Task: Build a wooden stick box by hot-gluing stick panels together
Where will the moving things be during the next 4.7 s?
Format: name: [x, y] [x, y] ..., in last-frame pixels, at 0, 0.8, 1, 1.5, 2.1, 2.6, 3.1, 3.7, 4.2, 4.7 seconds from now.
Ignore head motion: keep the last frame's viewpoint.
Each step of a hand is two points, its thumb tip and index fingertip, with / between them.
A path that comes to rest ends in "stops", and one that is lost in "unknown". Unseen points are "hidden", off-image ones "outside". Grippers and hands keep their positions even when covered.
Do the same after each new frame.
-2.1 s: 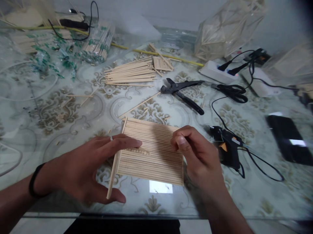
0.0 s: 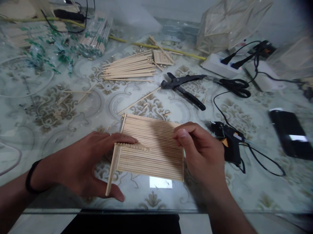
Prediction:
left hand: [117, 200]/[138, 144] [116, 199]/[137, 143] [118, 201]/[138, 144] [122, 202]/[138, 144] [120, 203]/[137, 144] [121, 199]/[136, 143] [122, 195]/[133, 143] [119, 197]/[130, 137] [114, 198]/[121, 151] [115, 199]/[117, 158]
right hand: [176, 129]/[175, 139] [172, 131]/[172, 138] [173, 130]/[172, 141] [172, 131]/[173, 143] [171, 131]/[172, 142] [164, 135]/[166, 140] [172, 127]/[173, 139] [169, 131]/[173, 133] [154, 147]/[148, 146] [135, 148]/[127, 153]

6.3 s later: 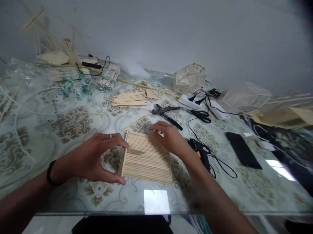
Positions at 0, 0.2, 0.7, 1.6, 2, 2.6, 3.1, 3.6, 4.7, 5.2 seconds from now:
short wooden stick: [93, 114] [93, 114] [93, 114] [93, 114] [93, 114] [125, 101] [151, 161] [142, 155] [152, 168] [136, 174]
right hand: [152, 132]/[147, 132] [151, 142]/[147, 144] [164, 135]/[160, 136] [132, 123]/[128, 122] [103, 118]/[98, 115] [125, 105]/[123, 105] [161, 162]/[159, 165] [145, 157]/[145, 159] [161, 166]/[163, 171] [146, 165]/[147, 172]

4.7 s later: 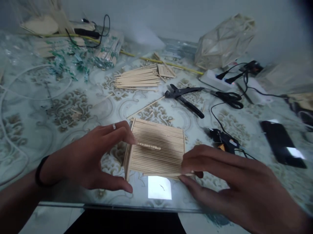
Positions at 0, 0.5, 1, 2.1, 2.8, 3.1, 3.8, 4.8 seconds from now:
short wooden stick: [167, 174] [143, 191] [135, 159] [127, 152] [127, 152] [127, 152] [160, 145] [157, 149]
left hand: [132, 194]/[136, 148] [123, 200]/[132, 154] [133, 199]/[132, 148] [135, 192]/[129, 151] [135, 190]/[128, 152] [135, 191]/[129, 152] [130, 182]/[131, 140] [131, 180]/[136, 145]
right hand: [179, 168]/[182, 176] [159, 169]/[161, 183] [151, 144]/[145, 156] [136, 147]/[135, 145] [136, 147]/[136, 145] [134, 148]/[135, 146] [163, 147]/[169, 151] [158, 149]/[159, 151]

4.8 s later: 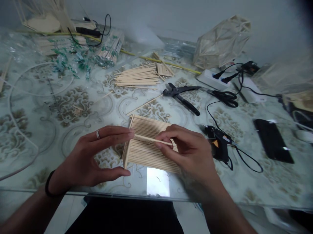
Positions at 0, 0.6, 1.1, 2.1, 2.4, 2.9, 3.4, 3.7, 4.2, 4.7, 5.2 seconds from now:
black cutting pliers: [177, 92] [177, 92] [177, 92] [177, 92] [177, 92] [177, 92] [177, 92] [179, 87] [216, 162] [158, 165] [156, 165]
short wooden stick: [153, 140] [153, 139] [152, 140] [154, 140] [153, 139] [154, 138] [149, 138] [150, 139] [156, 137] [159, 136] hidden
left hand: [129, 169]/[134, 136] [129, 171]/[134, 135] [128, 170]/[136, 134] [132, 133]/[130, 146] [134, 134]/[131, 144] [131, 133]/[133, 143] [128, 135]/[131, 146] [131, 134]/[133, 146] [137, 130]/[132, 142] [144, 133]/[134, 144] [149, 131]/[143, 134]
right hand: [155, 141]/[155, 143] [156, 141]/[155, 144] [157, 142]/[152, 143] [157, 141]/[154, 144] [156, 139]/[153, 144] [191, 118]/[179, 114] [178, 103]/[186, 80] [179, 93]/[182, 85] [200, 182]/[187, 165] [151, 183]/[148, 177] [144, 168]/[149, 175]

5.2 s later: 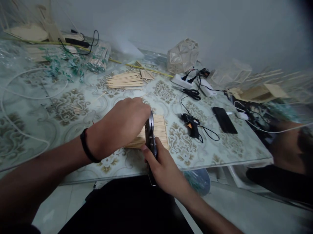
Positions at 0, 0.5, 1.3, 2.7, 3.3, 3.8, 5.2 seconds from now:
black cutting pliers: [151, 138] [164, 127] [157, 96] stops
black hot glue gun: [192, 124] [192, 124] [192, 124] [175, 111] [156, 107] [157, 109] [179, 115]
left hand: [142, 116]/[138, 120] [139, 117]/[134, 123] [129, 120]/[133, 129] [134, 141]/[130, 124] [125, 150]/[129, 132] [127, 153]/[130, 125] [122, 147]/[131, 123]
right hand: [142, 144]/[146, 150] [154, 130]/[156, 141] [156, 97]/[163, 92] [168, 121]/[164, 110] [149, 118]/[146, 108] [146, 116]/[151, 117] [134, 130]/[130, 127]

